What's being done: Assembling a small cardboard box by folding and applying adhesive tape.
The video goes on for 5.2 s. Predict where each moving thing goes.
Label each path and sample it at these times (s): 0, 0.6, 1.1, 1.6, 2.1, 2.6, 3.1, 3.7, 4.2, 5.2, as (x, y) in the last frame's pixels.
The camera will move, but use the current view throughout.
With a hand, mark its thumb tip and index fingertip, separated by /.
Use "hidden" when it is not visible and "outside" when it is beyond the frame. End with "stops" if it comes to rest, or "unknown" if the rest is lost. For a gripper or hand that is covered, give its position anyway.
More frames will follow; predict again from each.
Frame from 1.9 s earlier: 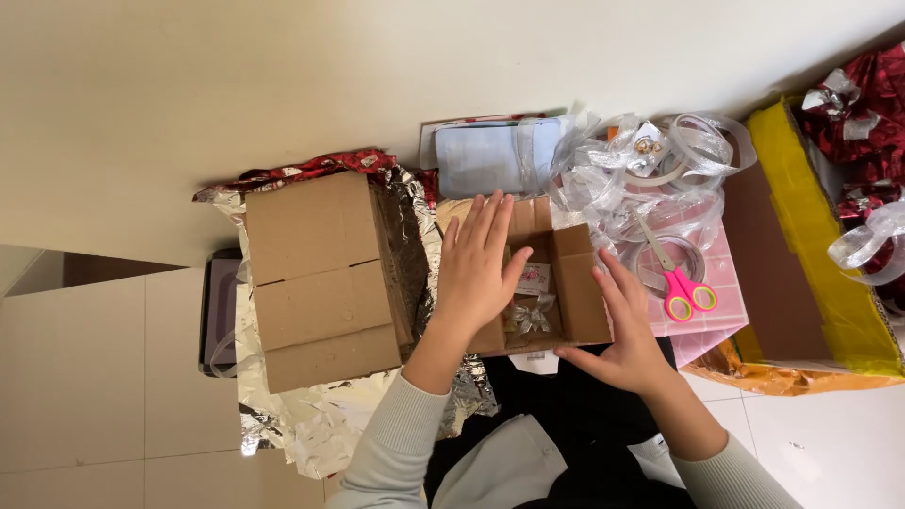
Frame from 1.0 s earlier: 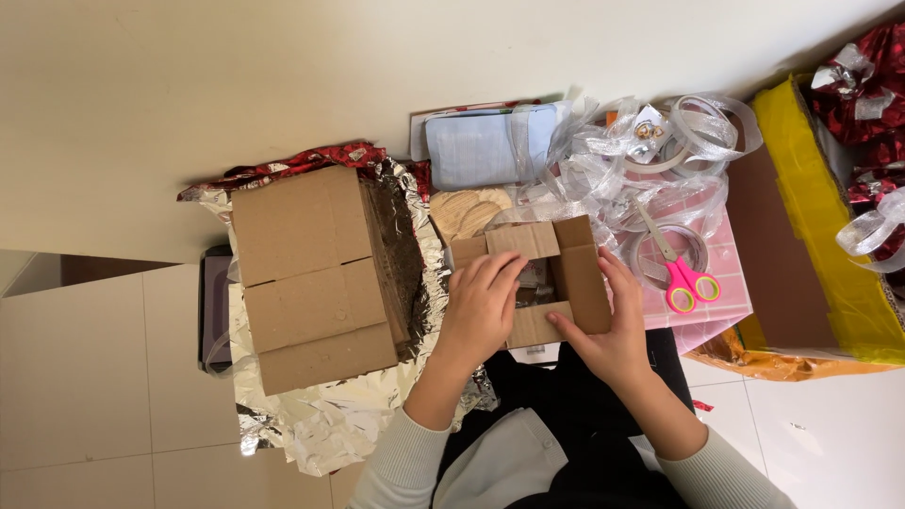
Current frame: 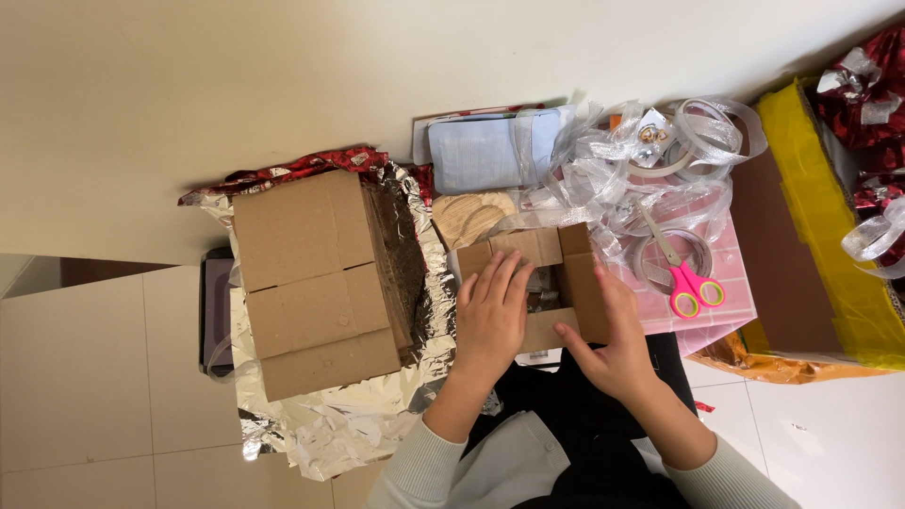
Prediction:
small cardboard box: (537, 287) (523, 287) (517, 290) (529, 290) stops
left hand: (523, 292)/(529, 266) (520, 292)/(525, 265) (472, 296)/(450, 262) (534, 319)/(530, 276) (542, 322)/(541, 280) (536, 326)/(539, 283) (532, 325)/(537, 285) stops
right hand: (558, 327)/(595, 266) (522, 350)/(537, 283) (523, 344)/(535, 283) (531, 349)/(535, 282) (538, 361)/(541, 285) (538, 355)/(545, 286) (548, 350)/(550, 284) (545, 324)/(534, 282) (547, 322)/(538, 280) (558, 315)/(555, 271)

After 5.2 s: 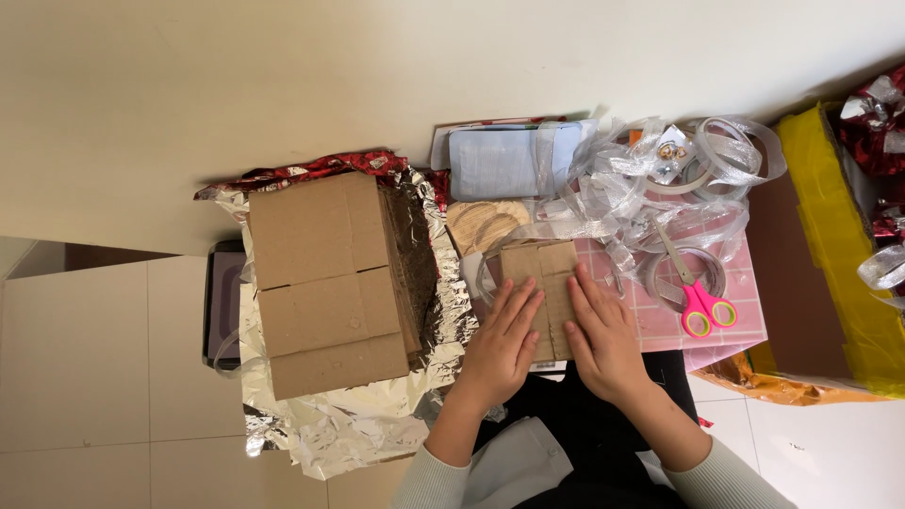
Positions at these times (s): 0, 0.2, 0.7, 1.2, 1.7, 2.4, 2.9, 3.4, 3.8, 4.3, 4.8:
left hand: (537, 333)/(544, 294) (536, 332)/(545, 294) (542, 330)/(544, 292) (537, 303)/(539, 253) (538, 306)/(540, 255) (543, 310)/(543, 268) (537, 311)/(538, 267) (535, 310)/(533, 266) (544, 315)/(535, 266) (551, 328)/(540, 282) (639, 360)/(638, 308)
right hand: (569, 326)/(569, 281) (571, 326)/(571, 281) (553, 318)/(552, 268) (544, 303)/(545, 255) (546, 306)/(546, 257) (551, 313)/(544, 267) (552, 309)/(546, 266) (553, 308)/(547, 263) (554, 313)/(548, 266) (566, 320)/(564, 276) (639, 329)/(648, 283)

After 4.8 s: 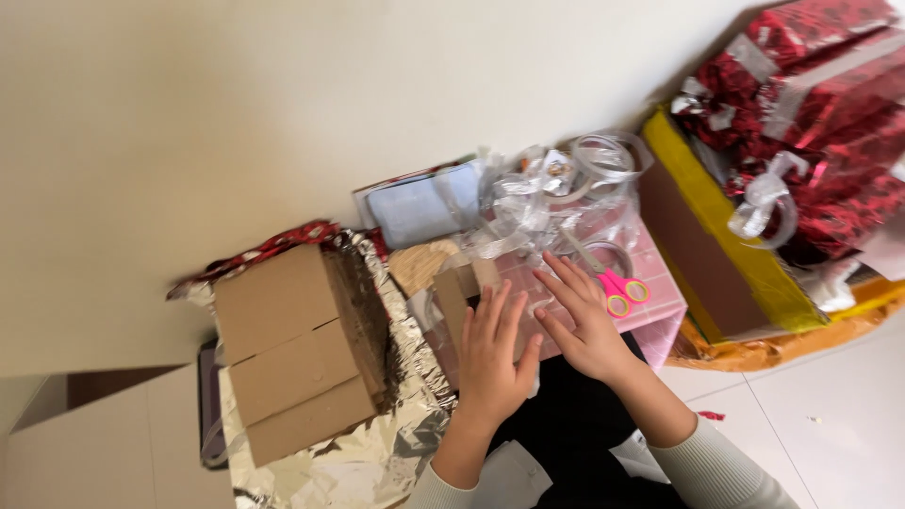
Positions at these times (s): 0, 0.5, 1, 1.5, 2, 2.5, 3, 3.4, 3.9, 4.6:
pink-handled scissors: (605, 280) (605, 280) (618, 278) (665, 279) (626, 282) stops
roll of clear tape: (601, 266) (601, 266) (601, 266) (600, 272) (618, 283) (634, 294) (612, 336) (540, 400) (515, 450) (535, 469)
left hand: (540, 339)/(525, 294) (615, 335)/(610, 297) (603, 320)/(617, 269) (602, 305)/(620, 291) (615, 313)/(634, 304) (633, 325)/(641, 321) (613, 378)/(627, 382) (560, 499)/(540, 431) outside outside
right hand: (538, 314)/(532, 273) (625, 304)/(629, 271) (623, 313)/(631, 272) (663, 308)/(681, 274) (624, 313)/(639, 287) (659, 325)/(649, 302) (651, 375)/(647, 380) (573, 447)/(560, 444) outside outside

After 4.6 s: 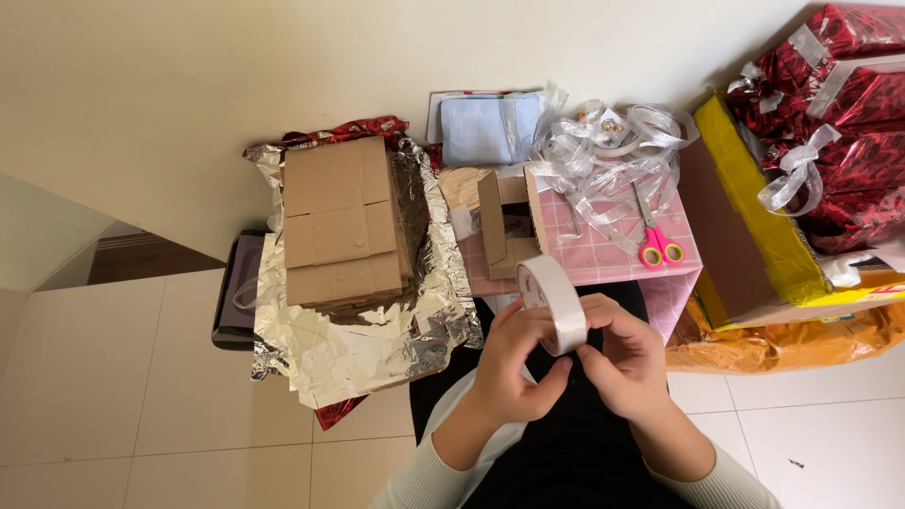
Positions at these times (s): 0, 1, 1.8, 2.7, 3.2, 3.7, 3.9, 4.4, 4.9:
roll of clear tape: (552, 304) (540, 299) (530, 307) (523, 314) (528, 319) (554, 325) (547, 313) (528, 318) (536, 311)
left hand: (564, 361)/(560, 342) (558, 340)/(578, 332) (562, 340)/(550, 354) (559, 352)/(560, 331) (563, 357)/(563, 345) (556, 350)/(569, 346) (557, 356)/(567, 323) (550, 361)/(557, 328) (555, 342)/(555, 309)
right hand: (582, 344)/(575, 335) (573, 330)/(571, 314) (568, 326)/(568, 321) (572, 323)/(571, 321) (573, 332)/(571, 327) (572, 335)/(583, 335) (581, 316)/(585, 320) (570, 332)/(567, 331) (562, 314)/(568, 309)

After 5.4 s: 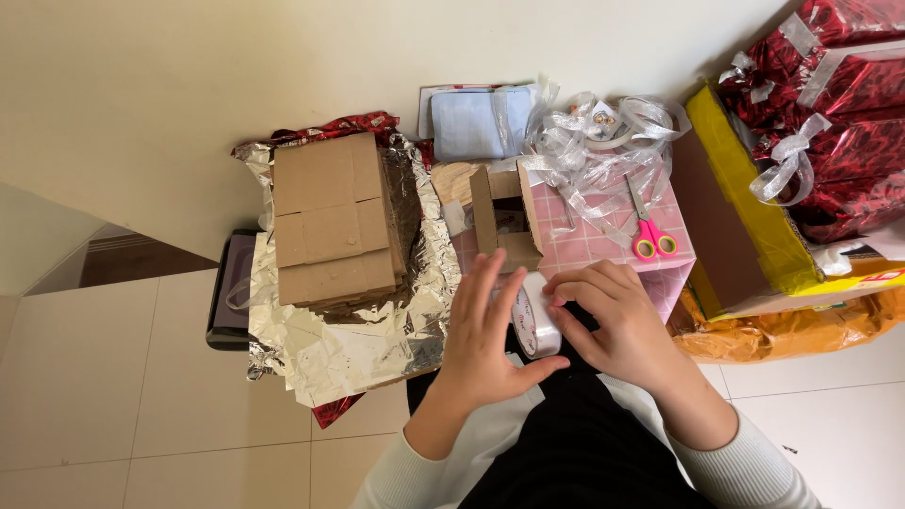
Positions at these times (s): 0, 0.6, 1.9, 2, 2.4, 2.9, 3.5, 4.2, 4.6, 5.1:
roll of clear tape: (536, 315) (538, 321) (536, 328) (536, 327) (542, 326) (545, 337) (550, 333) (553, 325) (546, 315) (543, 302)
left hand: (571, 357)/(523, 269) (569, 363)/(546, 280) (561, 359)/(540, 301) (563, 357)/(541, 299) (574, 358)/(549, 283) (568, 362)/(543, 294) (573, 366)/(546, 291) (581, 366)/(550, 281) (563, 343)/(529, 274) (537, 294)/(531, 290)
right hand: (548, 305)/(554, 306) (553, 301)/(573, 315) (546, 301)/(549, 297) (547, 300)/(548, 301) (549, 286)/(552, 294) (548, 291)/(545, 296) (553, 283)/(559, 290) (557, 273)/(558, 273) stops

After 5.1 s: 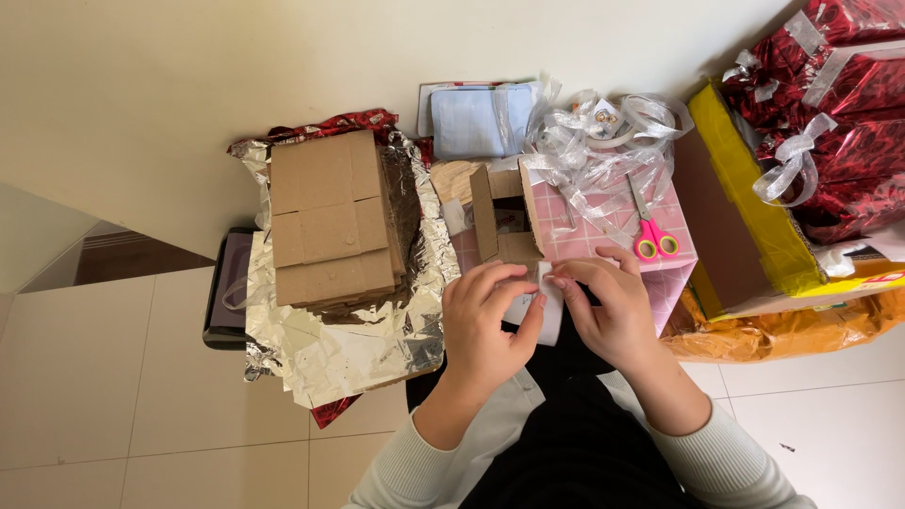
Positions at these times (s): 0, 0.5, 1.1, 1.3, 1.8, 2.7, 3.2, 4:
small cardboard box: (505, 216) (505, 216) (505, 216) (505, 216) (505, 216) (505, 216) (505, 216) (495, 190)
roll of clear tape: (546, 304) (545, 306) (558, 298) (556, 299) (553, 302) (550, 313) (548, 338) (521, 282)
left hand: (540, 296)/(534, 291) (530, 295)/(531, 294) (508, 284)/(508, 259) (577, 348)/(544, 246) (580, 352)/(559, 250) (585, 346)/(547, 271) (571, 363)/(544, 295) (536, 277)/(520, 253)
right hand: (557, 276)/(558, 272) (555, 279)/(556, 278) (575, 263)/(574, 260) (574, 265)/(574, 262) (573, 264)/(572, 261) (579, 277)/(577, 279) (564, 240)/(562, 238) (519, 206)/(513, 203)

